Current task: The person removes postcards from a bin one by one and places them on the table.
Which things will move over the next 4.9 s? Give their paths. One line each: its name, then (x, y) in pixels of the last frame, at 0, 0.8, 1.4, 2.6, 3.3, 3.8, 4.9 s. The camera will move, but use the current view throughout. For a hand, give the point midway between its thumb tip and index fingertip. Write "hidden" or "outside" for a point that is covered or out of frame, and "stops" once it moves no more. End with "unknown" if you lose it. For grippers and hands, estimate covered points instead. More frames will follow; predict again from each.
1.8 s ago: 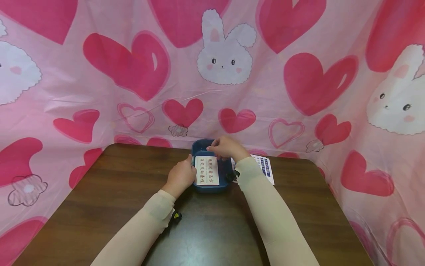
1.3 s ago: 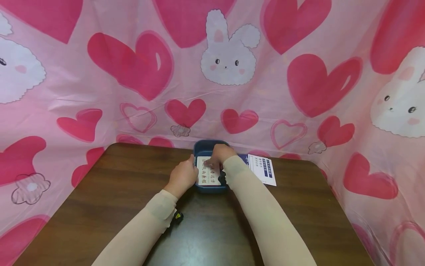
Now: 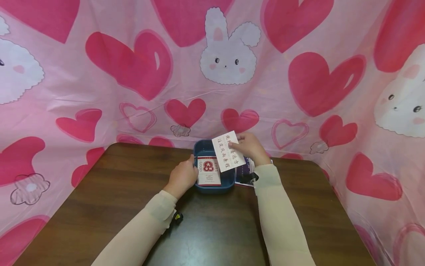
cream postcard with red calligraphy: (228, 151) (258, 154) (272, 161) (268, 171) (269, 174) stops
right hand: (230, 144) (261, 150) (275, 158) (274, 168) (261, 154) (218, 151) (212, 164)

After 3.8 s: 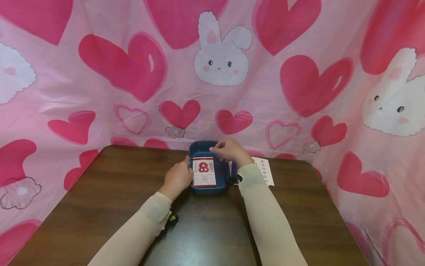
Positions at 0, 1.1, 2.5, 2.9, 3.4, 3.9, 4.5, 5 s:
white and red Good Luck postcard: (204, 171) (205, 171) (255, 155) (266, 162) (264, 167) (263, 170) stops
right hand: (213, 152) (207, 165) (262, 151) (272, 158) (270, 166) (270, 170) (271, 170) (261, 159)

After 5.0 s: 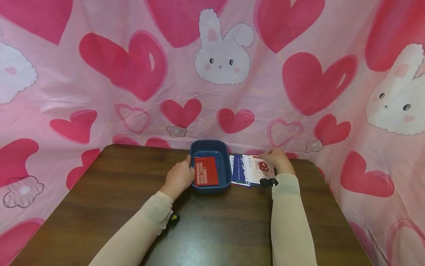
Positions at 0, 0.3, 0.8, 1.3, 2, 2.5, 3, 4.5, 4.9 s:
red postcard with small white text: (206, 171) (206, 171) (206, 171) (206, 171) (212, 161) (228, 153) (248, 152) (270, 167) (270, 169)
right hand: (263, 158) (243, 153) (209, 156) (204, 162) (214, 154) (233, 147) (254, 150) (276, 164) (277, 169)

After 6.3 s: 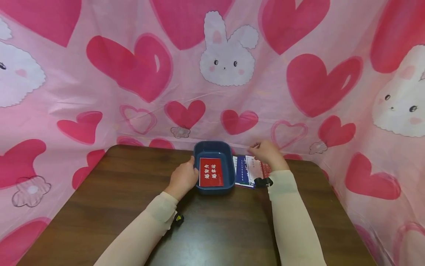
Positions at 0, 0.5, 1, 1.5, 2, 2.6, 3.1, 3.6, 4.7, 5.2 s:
red postcard with large white characters: (211, 172) (211, 172) (210, 172) (211, 172) (213, 165) (221, 155) (242, 155) (263, 159) (274, 171) (274, 171)
right hand: (249, 151) (218, 153) (212, 162) (210, 163) (214, 158) (224, 148) (246, 149) (269, 155) (282, 170) (284, 169)

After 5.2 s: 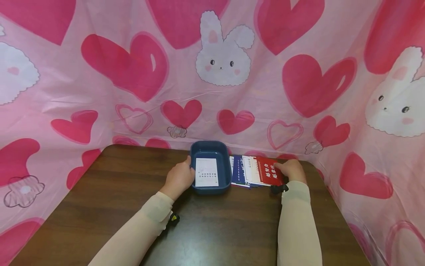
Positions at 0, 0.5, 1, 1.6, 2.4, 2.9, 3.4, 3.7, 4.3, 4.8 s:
white postcard with small dark text: (207, 172) (207, 172) (207, 172) (206, 172) (208, 167) (212, 156) (236, 154) (246, 153) (275, 161) (277, 168)
right hand: (280, 169) (257, 154) (216, 148) (206, 163) (209, 161) (216, 150) (241, 147) (252, 147) (281, 157) (284, 167)

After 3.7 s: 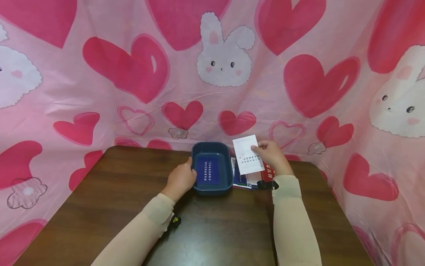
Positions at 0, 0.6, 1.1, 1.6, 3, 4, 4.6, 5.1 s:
white postcard with small dark text: (248, 154) (277, 163) (279, 169) (278, 172) stops
right hand: (253, 148) (283, 158) (286, 168) (285, 170) (235, 154) (207, 164) (207, 169) (205, 172)

